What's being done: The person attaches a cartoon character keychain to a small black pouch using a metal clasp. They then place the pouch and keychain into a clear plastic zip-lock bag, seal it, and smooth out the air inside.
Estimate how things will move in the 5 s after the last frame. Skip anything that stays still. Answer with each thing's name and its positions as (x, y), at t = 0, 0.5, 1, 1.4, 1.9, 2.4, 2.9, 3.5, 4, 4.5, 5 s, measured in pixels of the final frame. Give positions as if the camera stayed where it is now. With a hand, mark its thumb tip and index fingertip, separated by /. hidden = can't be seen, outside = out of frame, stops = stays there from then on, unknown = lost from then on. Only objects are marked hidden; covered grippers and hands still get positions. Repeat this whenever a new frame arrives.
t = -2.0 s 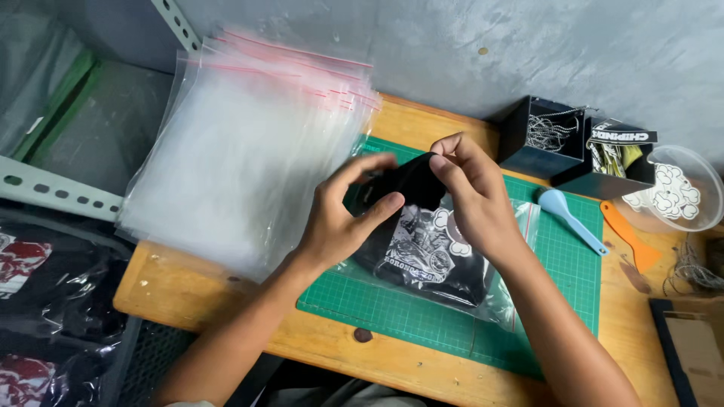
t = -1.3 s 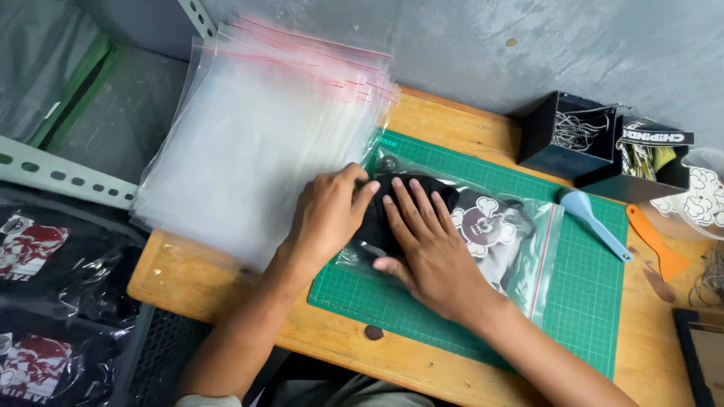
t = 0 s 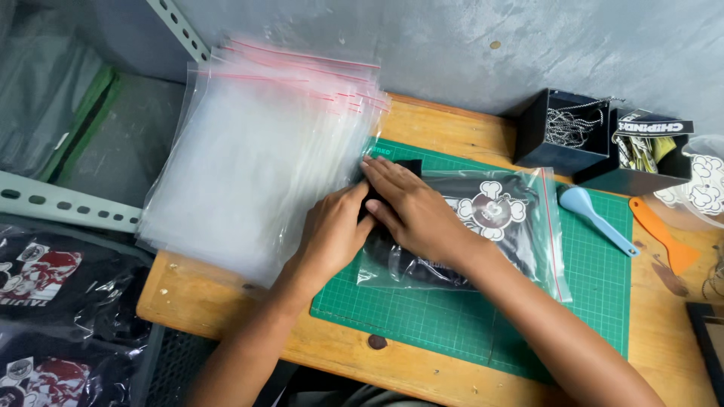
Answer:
clear zip-lock bag containing black printed pouch and keychain: (462, 230) (459, 239) (474, 232) (484, 224) (482, 222) (483, 223) (471, 224) (469, 226) (470, 221) (470, 223) (471, 227)
black wiping cloth: (394, 187) (396, 232) (422, 251) (467, 215) (528, 202) (557, 206) (556, 222) (519, 250) (493, 183) (424, 169) (610, 232)
left hand: (374, 211)/(378, 184) (370, 219)/(366, 160) (404, 207)/(408, 167) (417, 226)/(424, 179) (441, 246)/(445, 190) (435, 242)/(434, 190) (445, 248)/(467, 205) (460, 266)/(468, 205) (457, 266)/(461, 206) (455, 272)/(442, 224) (459, 266)/(461, 203)
right hand: (364, 205)/(361, 166) (396, 261)/(386, 217) (391, 293)/(413, 228) (434, 252)/(444, 198) (463, 226)/(492, 180) (499, 217)/(531, 181) (493, 249)/(527, 200) (459, 322)/(482, 258) (462, 207)/(472, 166) (410, 187)/(410, 159) (619, 223)/(603, 228)

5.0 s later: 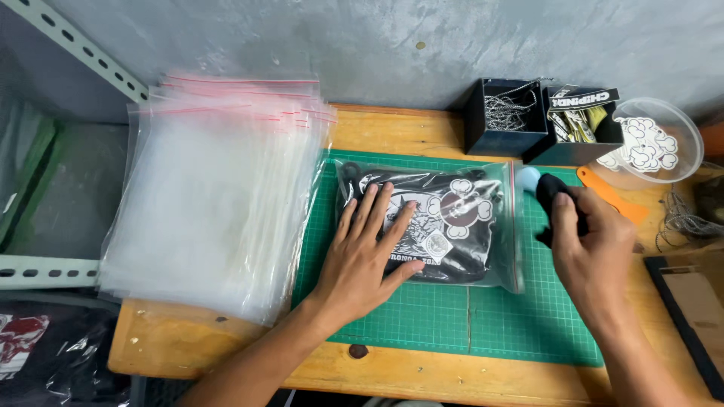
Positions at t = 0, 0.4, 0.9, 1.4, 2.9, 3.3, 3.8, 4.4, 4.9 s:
clear zip-lock bag containing black printed pouch and keychain: (428, 224) (443, 222) (386, 240) (419, 236) (419, 224) (414, 225) (421, 218) stops
black wiping cloth: (558, 207) (540, 227) (453, 234) (405, 210) (343, 179) (357, 265) (387, 212) (485, 205) (495, 217)
left hand: (423, 263)/(414, 202) (426, 263)/(420, 197) (277, 170)/(359, 192) (354, 214)/(348, 208) (325, 202)/(326, 194) (330, 204)/(326, 198) (339, 206)/(331, 199) (346, 199)/(331, 167) (405, 250)/(402, 194)
right hand: (564, 197)/(552, 204) (517, 211)/(529, 231) (435, 190)/(408, 208) (412, 218)/(398, 168) (336, 205)/(349, 174) (355, 321)/(362, 248) (358, 250)/(375, 185) (486, 227)/(502, 182) (446, 243)/(459, 187)

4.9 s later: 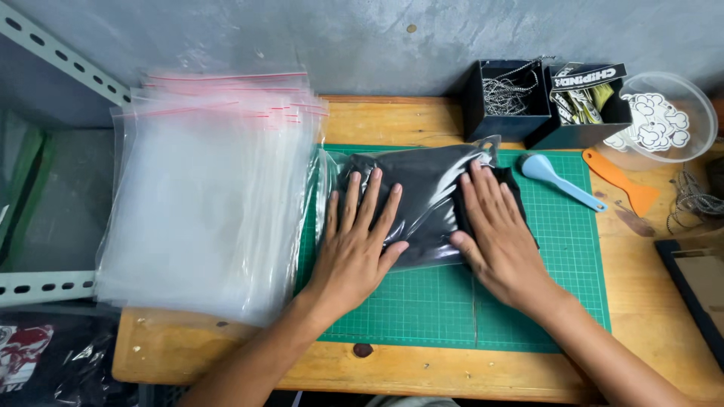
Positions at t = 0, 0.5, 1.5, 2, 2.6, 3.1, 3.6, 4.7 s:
clear zip-lock bag containing black printed pouch and keychain: (416, 207) (406, 214) (410, 214) (443, 190) (431, 246) (436, 230) (437, 229) (433, 236)
black wiping cloth: (498, 206) (431, 163) (425, 108) stops
left hand: (406, 244)/(400, 187) (399, 255)/(400, 203) (257, 189)/(283, 163) (307, 193)/(286, 149) (436, 266)/(408, 198) (448, 250)/(437, 187) (455, 254)/(438, 188) (458, 268)/(439, 189)
right hand: (448, 235)/(459, 176) (375, 182)/(364, 134) (315, 271)/(326, 190) (495, 240)/(438, 166) (514, 259)/(508, 208) (448, 232)/(451, 180) (452, 233)/(452, 181) (517, 188)/(521, 204)

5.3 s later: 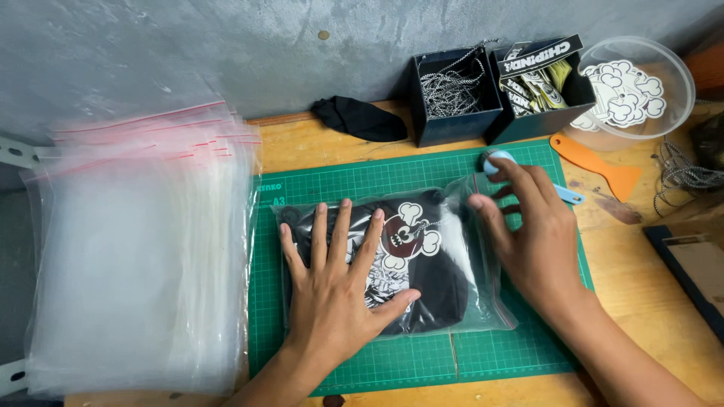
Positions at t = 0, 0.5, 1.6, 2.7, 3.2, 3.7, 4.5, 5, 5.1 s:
left hand: (418, 294)/(382, 212) (416, 295)/(381, 213) (416, 294)/(379, 213) (423, 317)/(382, 219) (425, 315)/(381, 218) (419, 301)/(381, 218) stops
right hand: (475, 198)/(492, 160) (405, 265)/(390, 211) (403, 268)/(392, 214) (394, 301)/(385, 222) (399, 295)/(386, 222) (401, 282)/(385, 222) (403, 276)/(383, 226) (405, 275)/(380, 229) (407, 280)/(389, 226)

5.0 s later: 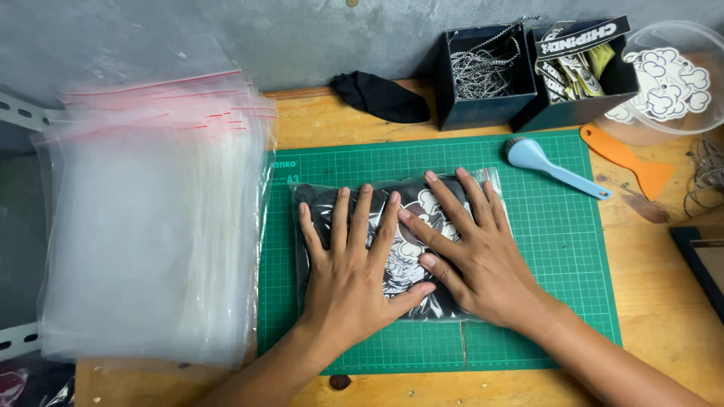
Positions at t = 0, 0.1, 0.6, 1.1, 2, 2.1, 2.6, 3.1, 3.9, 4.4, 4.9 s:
clear zip-lock bag containing black printed pouch and keychain: (402, 249) (399, 247) (407, 249) (410, 256) (409, 254) (409, 254) (412, 259) (404, 253) (390, 231) (389, 230) (388, 200)
left hand: (434, 283)/(396, 196) (433, 285)/(399, 198) (425, 282)/(402, 201) (427, 286)/(409, 207) (427, 284)/(406, 206) (427, 284)/(406, 207) (429, 290)/(412, 211) (424, 281)/(402, 205) (348, 224)/(290, 179) (334, 210)/(294, 191) (253, 288)/(223, 272)
right hand: (422, 259)/(398, 212) (424, 265)/(409, 208) (508, 187)/(507, 154) (496, 176)/(503, 191) (499, 184)/(503, 194) (498, 188)/(512, 208) (492, 183)/(536, 218) (494, 198)/(537, 229) (471, 226)/(490, 187) (458, 241)/(458, 195) (542, 153)/(549, 181)

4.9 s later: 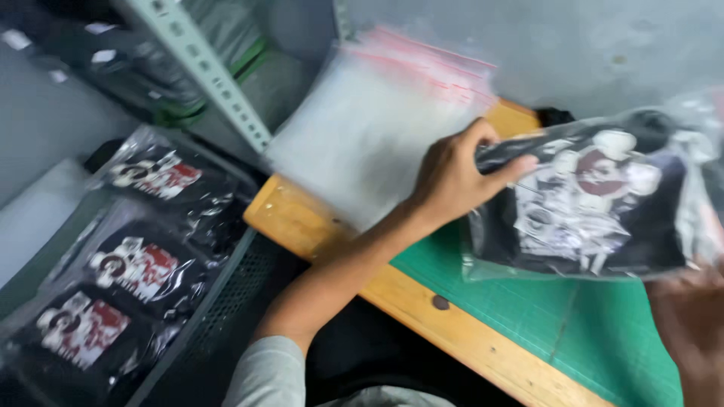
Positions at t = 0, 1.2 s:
clear zip-lock bag containing black printed pouch and keychain: (588, 198) (131, 167)
left hand: (528, 163)/(491, 152) (118, 213)/(96, 213)
right hand: (720, 257)/(717, 282) (167, 127)/(175, 93)

